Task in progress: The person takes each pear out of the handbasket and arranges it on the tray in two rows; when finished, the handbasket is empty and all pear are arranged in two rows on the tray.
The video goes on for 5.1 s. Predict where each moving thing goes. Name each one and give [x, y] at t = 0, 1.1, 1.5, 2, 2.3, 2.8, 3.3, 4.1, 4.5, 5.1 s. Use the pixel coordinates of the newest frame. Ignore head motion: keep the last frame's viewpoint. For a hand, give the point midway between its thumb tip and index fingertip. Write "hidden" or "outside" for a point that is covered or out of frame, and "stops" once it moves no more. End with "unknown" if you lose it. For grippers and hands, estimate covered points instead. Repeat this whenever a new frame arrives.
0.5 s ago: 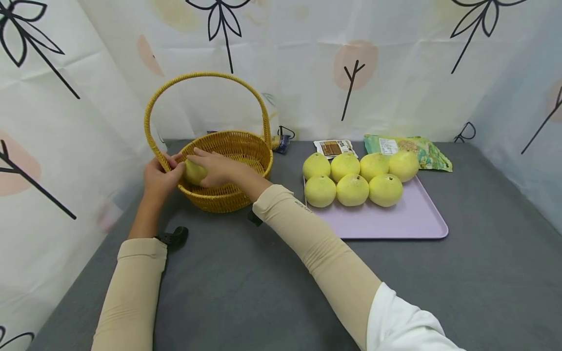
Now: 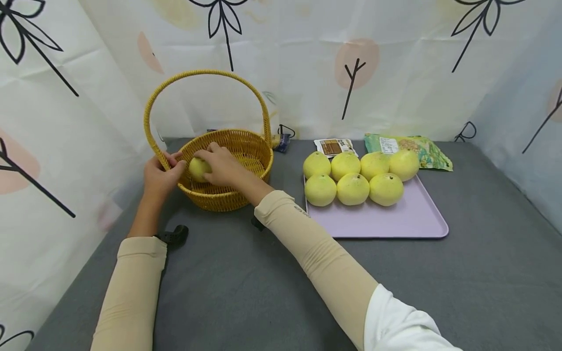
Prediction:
round yellow-green pear: [200, 170] [202, 177] [202, 174] [207, 161] [208, 161] [211, 163] [220, 168] [257, 203] [286, 214] [337, 230]
right hand: [194, 166] [197, 177] [197, 173] [202, 160] [202, 159] [205, 159] [215, 163] [251, 199] [281, 212] [330, 230]

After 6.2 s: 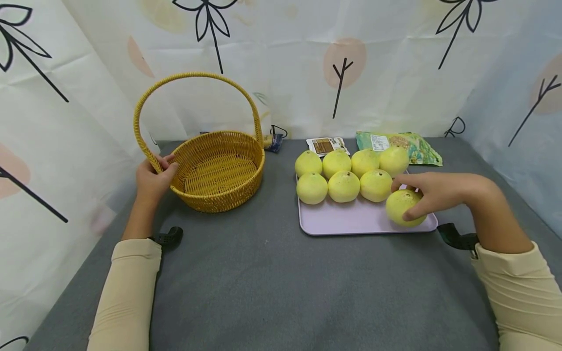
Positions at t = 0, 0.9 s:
round yellow-green pear: [406, 208] [408, 184]
right hand: [398, 208] [401, 182]

